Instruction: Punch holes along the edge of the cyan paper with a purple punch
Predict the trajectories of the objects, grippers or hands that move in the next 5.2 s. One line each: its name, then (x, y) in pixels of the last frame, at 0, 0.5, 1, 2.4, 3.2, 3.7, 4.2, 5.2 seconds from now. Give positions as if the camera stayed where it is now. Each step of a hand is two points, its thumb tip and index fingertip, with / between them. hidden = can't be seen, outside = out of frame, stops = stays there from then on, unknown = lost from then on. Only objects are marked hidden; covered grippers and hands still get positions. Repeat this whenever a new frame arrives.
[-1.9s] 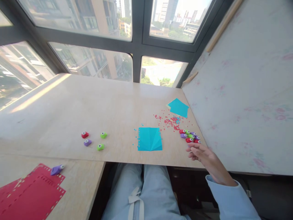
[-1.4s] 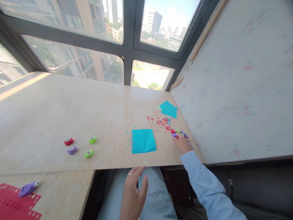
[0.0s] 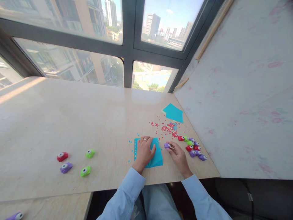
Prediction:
small purple paper punch: (168, 145) (166, 150) (168, 133) (161, 147) (161, 146) (162, 145) (162, 145) (161, 147)
right hand: (168, 149)/(167, 143) (166, 153)/(165, 146) (168, 135)/(169, 129) (162, 147)/(158, 143) stops

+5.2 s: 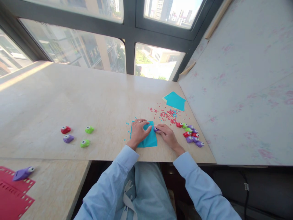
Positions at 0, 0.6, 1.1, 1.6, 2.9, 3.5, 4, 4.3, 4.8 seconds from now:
left hand: (151, 126)/(149, 124) (150, 126)/(151, 124) (148, 127)/(149, 124) (148, 126)/(150, 125) (148, 126)/(149, 124) (148, 126)/(150, 124) (147, 125)/(149, 122) stops
right hand: (158, 130)/(154, 127) (157, 134)/(154, 130) (156, 131)/(157, 132) (155, 131)/(157, 132) (154, 132)/(160, 131) (155, 133)/(159, 132) (155, 131)/(160, 136) (162, 141)/(161, 142) (154, 136)/(163, 127)

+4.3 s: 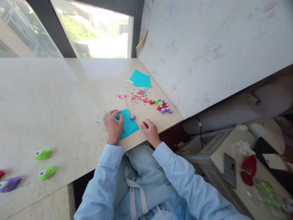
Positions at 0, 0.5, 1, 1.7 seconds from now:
small purple paper punch: (133, 117) (133, 117) (136, 114) (144, 111)
right hand: (141, 123)/(141, 125) (132, 123)/(138, 110) (135, 115)/(137, 114) (143, 112)/(142, 113)

